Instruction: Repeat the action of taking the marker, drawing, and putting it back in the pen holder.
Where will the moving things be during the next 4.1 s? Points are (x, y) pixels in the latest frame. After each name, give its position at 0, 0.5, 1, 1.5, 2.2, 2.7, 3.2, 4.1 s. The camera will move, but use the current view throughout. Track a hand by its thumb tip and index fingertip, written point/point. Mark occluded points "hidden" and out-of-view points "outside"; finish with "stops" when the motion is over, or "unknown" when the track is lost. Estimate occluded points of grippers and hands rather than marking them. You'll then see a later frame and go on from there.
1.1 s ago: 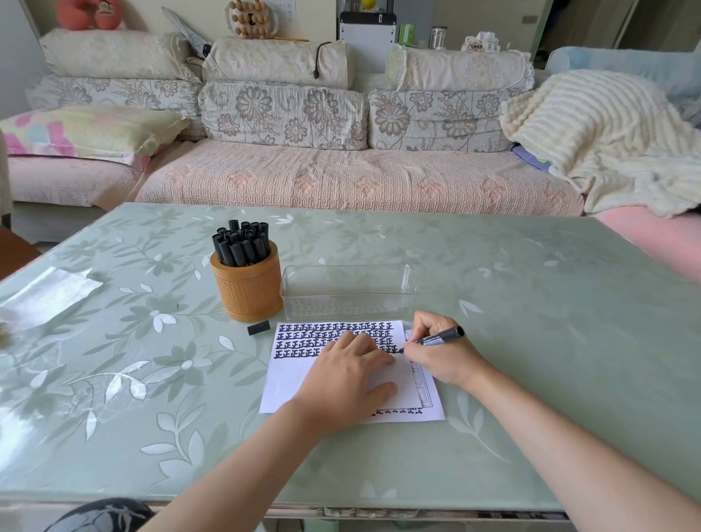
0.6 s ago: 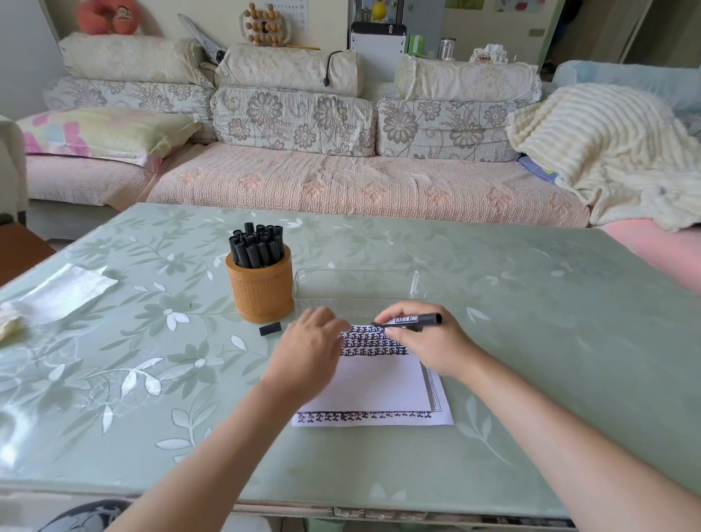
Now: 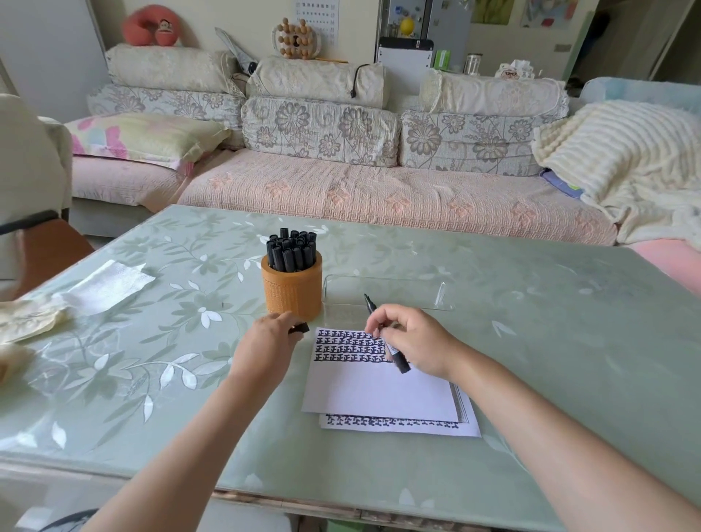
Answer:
black marker: (387, 335) (375, 325) (366, 332) (352, 310) (332, 228) (326, 226) (332, 230) (301, 246)
black marker cap: (299, 328) (322, 325) (340, 332) (331, 307) hidden hidden hidden hidden
left hand: (299, 330)/(302, 321) (322, 331)/(326, 323) (339, 332)/(346, 332) (338, 308)/(343, 305) (301, 254)/(269, 219) (309, 260)/(276, 220) (307, 272)/(280, 220) (301, 277)/(282, 224)
right hand: (385, 330)/(369, 333) (379, 329)/(368, 322) (361, 339)/(361, 326) (352, 315)/(346, 314) (337, 224)/(332, 222) (329, 223)/(325, 216) (337, 225)/(335, 210) (303, 250)/(304, 216)

